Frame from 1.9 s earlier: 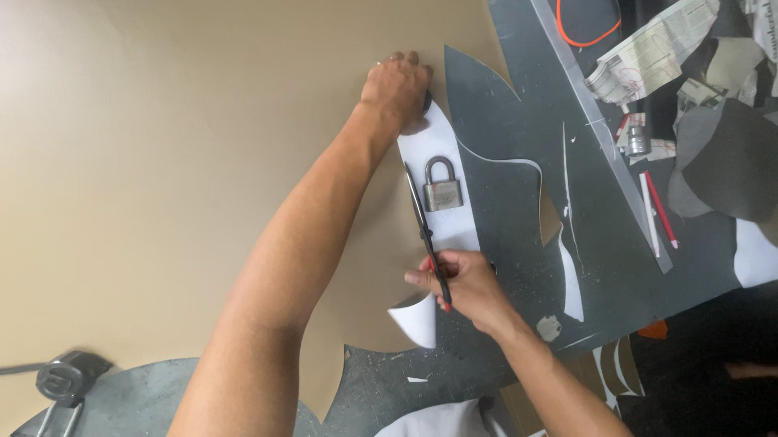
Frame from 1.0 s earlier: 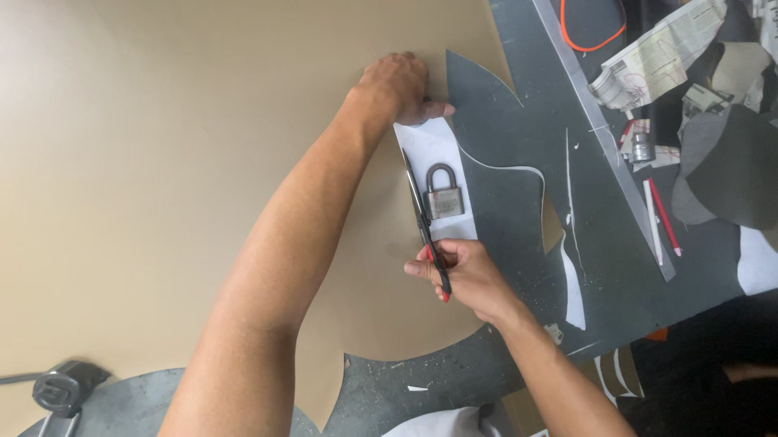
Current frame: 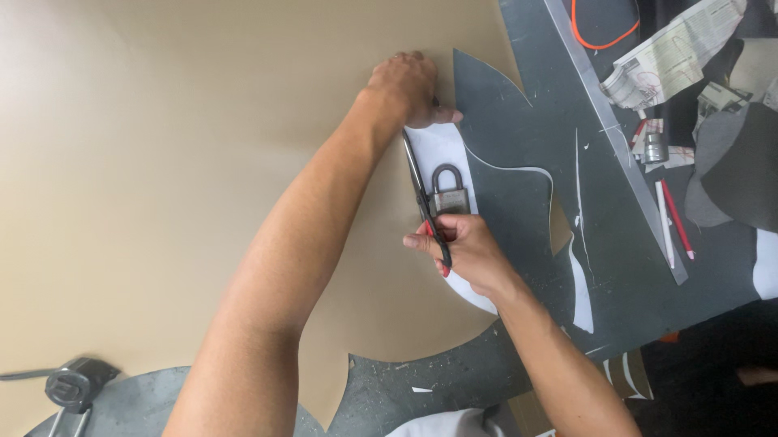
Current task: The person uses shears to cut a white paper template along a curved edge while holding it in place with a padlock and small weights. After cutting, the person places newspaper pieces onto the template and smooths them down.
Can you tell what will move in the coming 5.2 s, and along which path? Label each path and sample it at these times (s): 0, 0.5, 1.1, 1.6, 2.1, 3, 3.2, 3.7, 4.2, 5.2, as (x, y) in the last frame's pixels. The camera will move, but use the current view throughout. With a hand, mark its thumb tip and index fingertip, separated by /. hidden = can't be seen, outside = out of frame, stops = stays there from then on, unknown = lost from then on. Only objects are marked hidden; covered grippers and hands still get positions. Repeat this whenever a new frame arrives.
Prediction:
red and black shears: (424, 202) (415, 174) (413, 157) (409, 148) (402, 139) (498, 327) (527, 311) (625, 286) (640, 317) (640, 317)
padlock: (450, 197) hidden hidden hidden hidden (462, 216) (498, 242) (590, 240) stops
black round weight: (421, 111) (421, 111) hidden hidden hidden (454, 183) (514, 229) (566, 215) stops
chrome socket weight: hidden (483, 283) (483, 283) (483, 283) (483, 283) (483, 283) (505, 266) (608, 259) stops
white-backed curved template: (452, 212) (452, 212) (452, 212) (452, 212) (452, 212) (452, 212) (452, 212) (549, 247) (535, 256) (478, 305)
tan curved leather piece: hidden hidden hidden hidden hidden hidden hidden hidden (518, 245) (516, 265)
white pencil: (665, 225) (665, 225) (665, 225) (665, 225) (665, 225) (665, 225) (665, 225) (665, 225) (684, 229) (591, 318)
red pencil: (677, 218) (677, 218) (677, 218) (677, 218) (677, 218) (677, 218) (677, 218) (677, 218) (695, 222) (713, 254)
left hand: (454, 123)/(424, 92) (450, 127)/(432, 99) (448, 122)/(433, 94) (448, 123)/(439, 95) (445, 120)/(435, 97) (459, 212)/(465, 167) (504, 232)/(512, 198) (525, 278)/(493, 256) (512, 297)/(513, 282) (518, 345)/(498, 329)
right hand: (406, 242)/(418, 243) (423, 226)/(419, 223) (423, 220)/(421, 216) (415, 199)/(420, 206) (384, 181)/(409, 152) (475, 353)/(481, 336) (505, 335)/(512, 322) (612, 317)/(630, 275) (678, 256)/(688, 245) (567, 321)/(574, 316)

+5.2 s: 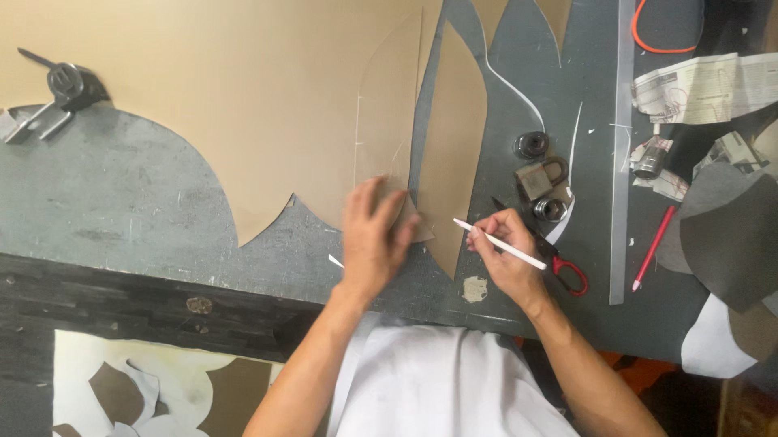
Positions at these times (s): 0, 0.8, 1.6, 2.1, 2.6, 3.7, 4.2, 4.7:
white-backed curved template: (387, 134) (381, 139) (381, 139) (381, 139) (381, 139) (381, 139) (389, 138) (442, 126)
white pencil: (500, 244) (474, 247) (492, 239) (475, 214) (492, 200) (488, 182) (518, 257) (539, 274)
left hand: (414, 220)/(402, 191) (443, 262)/(440, 190) (442, 263)/(438, 186) (442, 263)/(432, 181) (442, 261)/(436, 179) (441, 263)/(433, 179) (386, 177)/(345, 150) (428, 194)/(446, 154)
right hand: (473, 230)/(484, 229) (453, 236)/(451, 223) (469, 225)/(468, 219) (452, 212)/(445, 205) (469, 205)/(460, 199) (473, 175)/(469, 167) (496, 240)/(494, 225) (526, 253)/(524, 236)

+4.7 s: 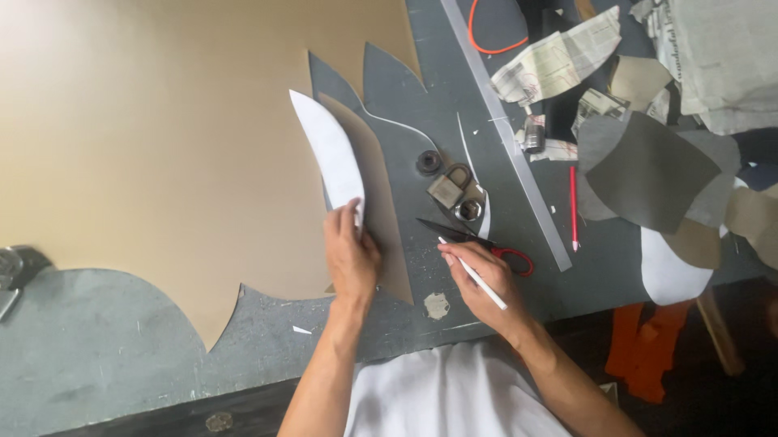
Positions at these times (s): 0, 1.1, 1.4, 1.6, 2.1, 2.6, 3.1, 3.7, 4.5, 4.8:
chrome socket weight: (534, 137) (534, 137) (531, 140) (539, 137) (548, 170) (511, 210) stops
white-backed curved template: (340, 176) (374, 216) (390, 235) (392, 232) (392, 230) (395, 224) (389, 215) stops
tan curved leather piece: (376, 194) (376, 220) (391, 239) (392, 236) (392, 234) (395, 228) hidden hidden hidden hidden
white pencil: (473, 273) (568, 177) (559, 150) (562, 144) (570, 175) (552, 158) (613, 144) (691, 162) (708, 157) (732, 183)
stack of grey leather pieces: (653, 171) (653, 171) (653, 171) (653, 171) (653, 171) (653, 171) (653, 171) (642, 173) (651, 208) (657, 219)
left hand: (355, 236)/(356, 197) (385, 269)/(365, 240) (390, 292)/(370, 254) (394, 285)/(366, 250) (390, 280)/(366, 247) (378, 271)/(355, 241) (323, 296)/(306, 277) (319, 282)/(313, 267) stops
right hand: (450, 258)/(444, 244) (546, 170)/(553, 150) (527, 159)/(540, 128) (525, 148)/(542, 123) (539, 178)/(548, 161) (520, 163)/(534, 146) (578, 148)/(601, 121) (648, 163)/(679, 136) (655, 177)/(683, 149) (680, 202)/(708, 178)

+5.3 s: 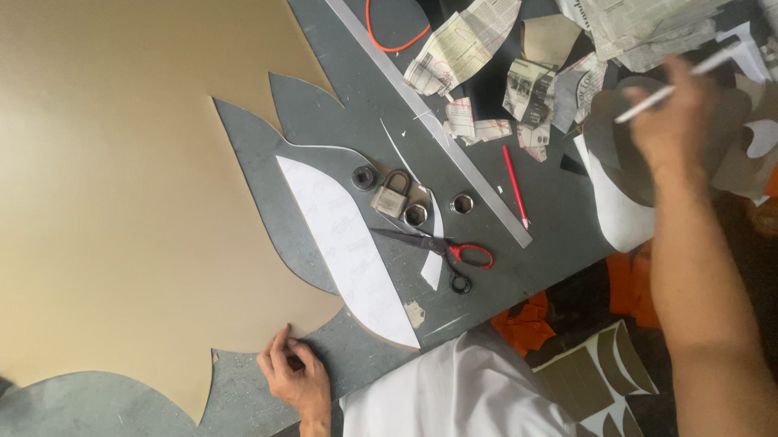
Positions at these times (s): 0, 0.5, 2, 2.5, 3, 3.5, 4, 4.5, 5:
white pencil: (675, 85) (615, 105) (336, 339) (304, 316) (293, 307) (266, 346) (252, 344) (254, 352) (251, 355)
stack of grey leather pieces: (663, 140) (647, 139) stops
leaf-shaped newspaper pattern with letter M: (577, 90) (580, 92) (243, 281) (208, 291) (195, 270) (201, 280) (210, 266) (219, 258) (225, 250)
left hand: (291, 340)/(286, 329) (290, 343)/(285, 332) (206, 252)/(209, 240) (101, 254)/(112, 269) (101, 250)/(112, 250) (126, 236)/(137, 232) (151, 221)/(146, 204) (157, 199)/(144, 190) (159, 183)/(151, 178)
right hand: (624, 103)/(657, 69) (581, 109)/(590, 96) (316, 347)/(302, 343) (278, 313)/(280, 303) (268, 298)/(274, 288) (251, 347)/(239, 344) (242, 344)/(228, 340) (243, 351)/(226, 344) (242, 354)/(224, 346)

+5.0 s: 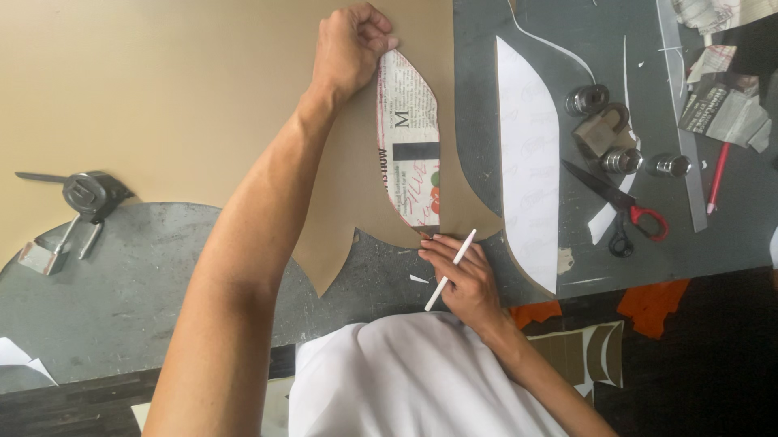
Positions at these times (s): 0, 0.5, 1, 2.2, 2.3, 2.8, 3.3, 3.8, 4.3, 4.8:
white pencil: (450, 269) (451, 272) (474, 255) (605, 206) (580, 230) (581, 229) (503, 222) (468, 207) (465, 230) (466, 223)
leaf-shaped newspaper pattern with letter M: (411, 143) (411, 146) (403, 138) (481, 95) stops
long newspaper pattern with dark end: (725, 115) (725, 115) (725, 115) (513, 169) (500, 190) (477, 203) (439, 195) (407, 147) (402, 142) (401, 131)
left hand: (391, 41)/(383, 31) (380, 34)/(374, 21) (430, 216)/(418, 171) (522, 202)/(501, 152) (511, 209)/(501, 163) (439, 213)/(432, 217) (374, 136)/(389, 123) (372, 73)/(374, 53) (387, 71)/(378, 24) (404, 75)/(394, 27)
right hand: (434, 264)/(424, 252) (437, 267)/(426, 255) (462, 248)/(451, 236) (566, 207)/(583, 170) (543, 227)/(555, 195) (546, 223)/(559, 195) (463, 231)/(476, 188) (436, 213)/(444, 182) (440, 232)/(443, 211) (440, 219)/(444, 213)

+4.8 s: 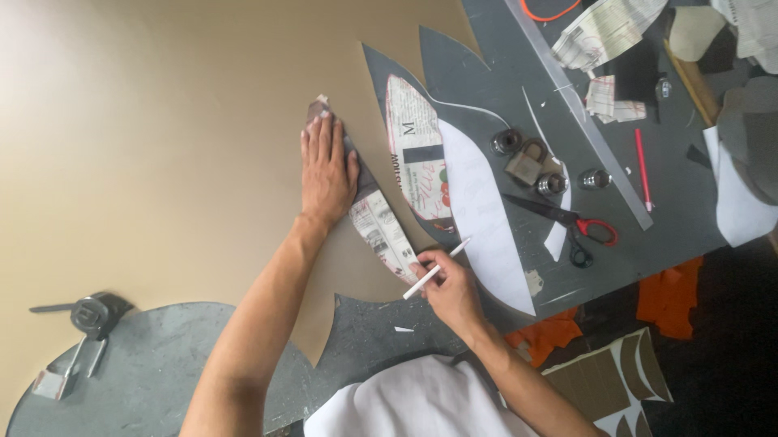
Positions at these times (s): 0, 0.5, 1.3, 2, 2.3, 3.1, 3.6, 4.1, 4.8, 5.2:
padlock: (526, 165) (526, 165) (526, 165) (526, 165) (526, 165) (526, 165) (526, 165) (526, 165) (544, 164) (561, 158)
black round weight: (507, 142) (507, 142) (507, 142) (507, 142) (507, 142) (507, 142) (507, 142) (507, 142) (507, 142) (544, 135)
chrome socket weight: (550, 185) (550, 185) (550, 185) (550, 185) (550, 185) (550, 185) (550, 185) (550, 185) (562, 187) (575, 186)
white-backed curved template: (480, 212) (480, 212) (480, 212) (480, 212) (480, 212) (480, 212) (480, 212) (486, 211) (515, 188) (533, 183)
white pencil: (436, 268) (434, 271) (437, 269) (440, 277) (442, 280) (446, 281) (548, 242) (460, 231) (497, 196) (512, 188)
leaf-shaped newspaper pattern with letter M: (419, 151) (419, 151) (419, 151) (419, 151) (419, 151) (419, 151) (419, 151) (422, 158) (462, 135) (477, 128)
left hand: (353, 156)/(335, 121) (364, 138)/(348, 102) (396, 251)/(384, 221) (401, 252)/(365, 205) (401, 251)/(363, 203) (401, 251)/(362, 201) (405, 259)/(361, 196) (405, 258)/(361, 192) (406, 261)/(363, 194) (406, 265)/(363, 195)
right hand: (413, 270)/(416, 263) (411, 275)/(413, 270) (413, 275)/(416, 269) (421, 279)/(422, 269) (425, 283)/(426, 272) (429, 283)/(427, 275) (521, 241)/(521, 227) (440, 236)/(439, 212) (477, 200)/(478, 178) (501, 193)/(488, 170)

